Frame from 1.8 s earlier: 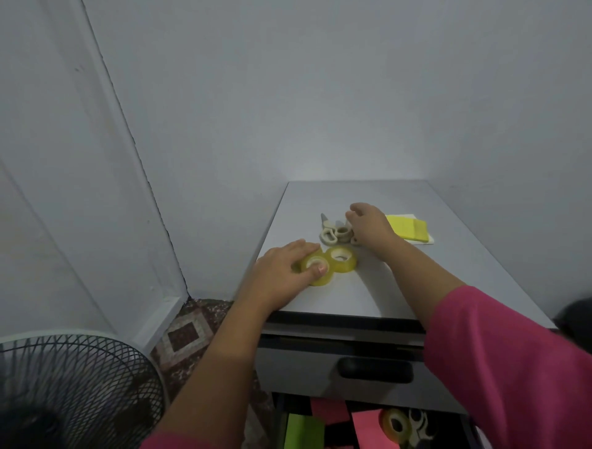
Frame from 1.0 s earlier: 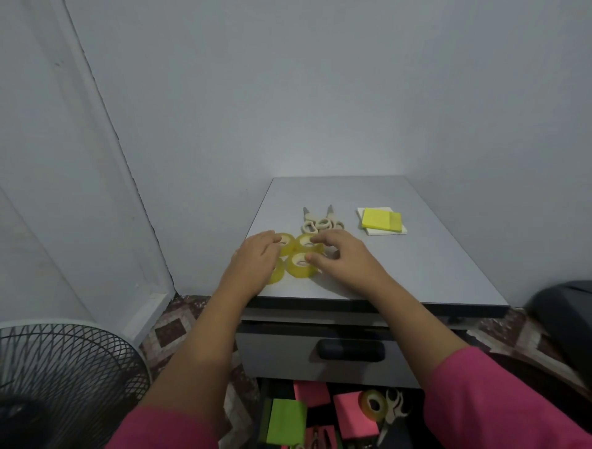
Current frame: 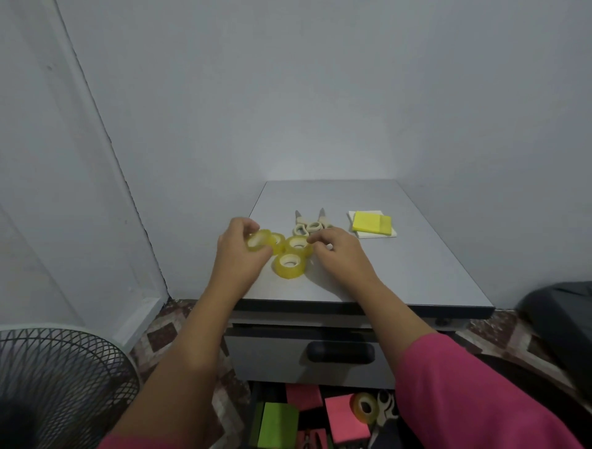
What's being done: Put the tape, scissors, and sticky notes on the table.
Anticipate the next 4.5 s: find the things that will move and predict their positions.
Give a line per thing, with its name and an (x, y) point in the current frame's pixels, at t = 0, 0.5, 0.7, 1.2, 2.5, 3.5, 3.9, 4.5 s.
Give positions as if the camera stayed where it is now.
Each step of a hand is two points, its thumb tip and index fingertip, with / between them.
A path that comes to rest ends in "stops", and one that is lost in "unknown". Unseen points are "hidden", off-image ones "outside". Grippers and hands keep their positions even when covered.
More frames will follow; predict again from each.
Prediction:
yellow tape roll: (260, 242) (290, 239) (293, 237) (295, 234) (293, 233) stops
left hand: (267, 248)/(260, 230) (284, 233)/(285, 225) (287, 232)/(289, 227) (287, 231)/(292, 227) (293, 234)/(295, 224) (306, 318)/(304, 281) (311, 418)/(332, 383) outside
right hand: (319, 243)/(306, 239) (300, 250)/(304, 239) (302, 246)/(303, 236) (301, 227)/(296, 224) (291, 256)/(301, 248) (349, 351)/(340, 340) outside outside

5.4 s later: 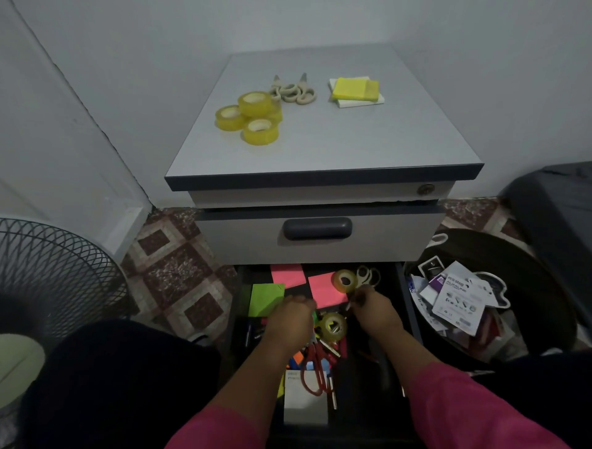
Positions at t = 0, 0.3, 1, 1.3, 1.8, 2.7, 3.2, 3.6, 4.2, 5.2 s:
yellow tape roll: (344, 280) (346, 278) (322, 299) (322, 300) (323, 300) (320, 246) (232, 133) (225, 117) (237, 123) (245, 136)
yellow tape roll: (332, 327) (339, 328) (327, 330) (327, 332) (324, 331) (326, 287) (234, 160) (225, 118) (249, 100) (263, 129)
cream-handled scissors: (364, 280) (365, 281) (361, 293) (359, 293) (358, 292) (355, 277) (336, 125) (304, 67) (304, 78) (303, 74)
left hand: (303, 311)/(312, 302) (337, 312)/(351, 278) (313, 318)/(319, 299) (313, 320)/(317, 301) (316, 320)/(317, 298) (327, 273)/(330, 242) (237, 155)/(229, 130) (226, 118)/(221, 99) (248, 103)/(245, 88) (233, 90)/(242, 89)
right hand: (356, 301)/(352, 299) (357, 300)/(358, 294) (365, 320)/(371, 322) (360, 323)/(361, 325) (361, 330)/(362, 329) (370, 322)/(371, 317) (349, 186)/(349, 183) (306, 103)/(311, 104) (302, 81)/(310, 85) (265, 142)/(265, 104)

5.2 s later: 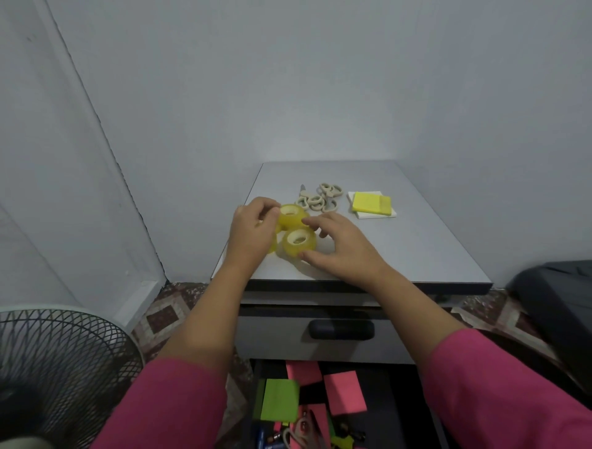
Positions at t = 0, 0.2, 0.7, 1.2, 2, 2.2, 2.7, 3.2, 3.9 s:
yellow tape roll: (299, 243) (294, 251) (289, 258) (284, 254) stops
left hand: (276, 209)/(283, 209) (269, 212)/(277, 210) (272, 217)/(277, 215) (275, 213)/(271, 201) (277, 215)/(275, 206) (278, 214)/(277, 208) (274, 211)/(275, 209) (276, 212)/(277, 210) (285, 228)/(288, 220)
right hand: (300, 253)/(301, 221) (295, 266)/(293, 236) (290, 267)/(292, 243) (293, 248)/(304, 217) (307, 229)/(308, 225) (304, 228)/(304, 227) (295, 232)/(300, 227) (286, 257)/(300, 219) (320, 235)/(317, 229)

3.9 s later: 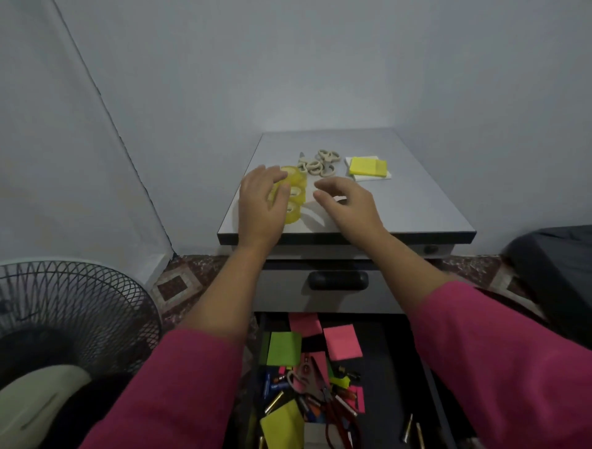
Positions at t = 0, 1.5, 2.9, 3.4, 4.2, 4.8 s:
beige-handled scissors: (306, 382) (311, 394) (338, 381) stops
pink sticky note pad: (342, 343) (342, 343) (342, 343) (342, 343) (373, 361) (373, 369)
green sticky note pad: (284, 348) (284, 348) (284, 348) (287, 341) (326, 361) (322, 364)
left hand: (284, 184)/(287, 178) (287, 367)/(291, 363) (290, 407)/(287, 376) (290, 359)/(289, 334) (312, 382)/(336, 351) (297, 370)/(305, 342)
right hand: (317, 190)/(314, 186) (371, 391)/(367, 397) (372, 390)/(369, 395) (361, 370)/(346, 350) (388, 380)/(385, 358) (389, 355)/(387, 350)

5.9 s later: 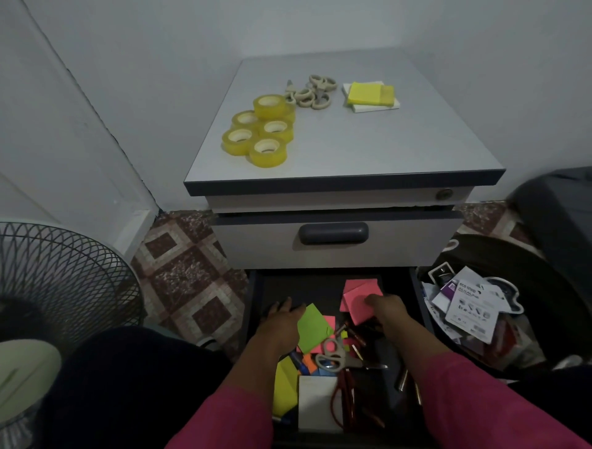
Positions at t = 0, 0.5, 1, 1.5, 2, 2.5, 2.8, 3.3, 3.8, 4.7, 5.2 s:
red-handled scissors: (344, 387) (344, 387) (344, 387) (344, 387) (346, 402) (335, 328) (319, 274) (302, 87) (282, 32) (309, 65) (308, 77)
beige-handled scissors: (338, 358) (348, 383) (354, 421) hidden hidden hidden outside (305, 182) (289, 78) (315, 87) (278, 69)
pink sticky note pad: (364, 303) (377, 323) (381, 328) (383, 329) (383, 330) (380, 321) (366, 300) (378, 135) (376, 88) (367, 93) (366, 93)
pink sticky note pad: (356, 290) (372, 307) (380, 312) (382, 313) (382, 314) (373, 302) (349, 279) (348, 117) (369, 90) (365, 98) (364, 98)
left hand: (288, 331)/(303, 300) (327, 366)/(339, 345) (339, 375)/(331, 348) (329, 367)/(349, 348) (330, 352)/(337, 347) (322, 337)/(322, 339) (312, 294)/(312, 299) (314, 138)/(312, 148) (297, 70)/(283, 60) (304, 66)/(296, 71) (251, 70)/(263, 65)
right hand: (366, 302)/(368, 304) (386, 331)/(383, 326) (390, 328)/(386, 329) (391, 333)/(385, 331) (392, 332)/(386, 329) (391, 329)/(387, 316) (383, 301)/(374, 293) (398, 148)/(389, 127) (391, 72)/(399, 74) (392, 76)/(388, 87) (391, 76)/(388, 84)

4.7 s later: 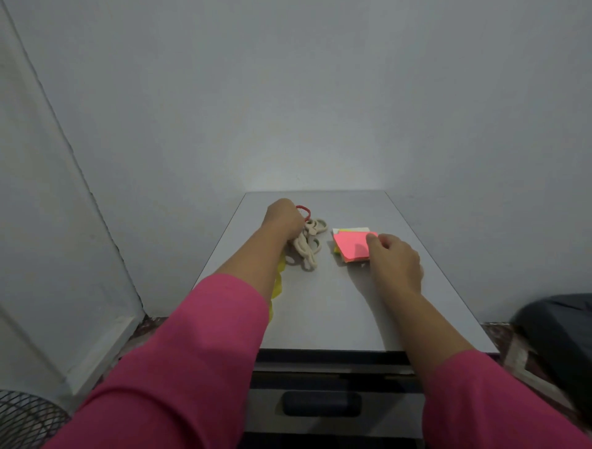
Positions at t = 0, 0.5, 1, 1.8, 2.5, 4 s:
beige-handled scissors: (303, 250) (271, 230) (264, 233) hidden hidden hidden
pink sticky note pad: (354, 244) (353, 244) (353, 244) (353, 241) (350, 239) (355, 269)
pink sticky note pad: (352, 248) (351, 248) (352, 248) (352, 244) (348, 243) (357, 275)
left hand: (297, 217)/(290, 218) (249, 216)/(260, 214) (253, 213)/(249, 211) (300, 236)/(281, 230) (269, 238)/(269, 235) (321, 339)/(332, 324)
right hand: (376, 235)/(374, 239) (375, 235)/(373, 237) (374, 236)/(373, 237) (371, 257)/(367, 236) (363, 251)/(361, 229) (375, 327)/(360, 308)

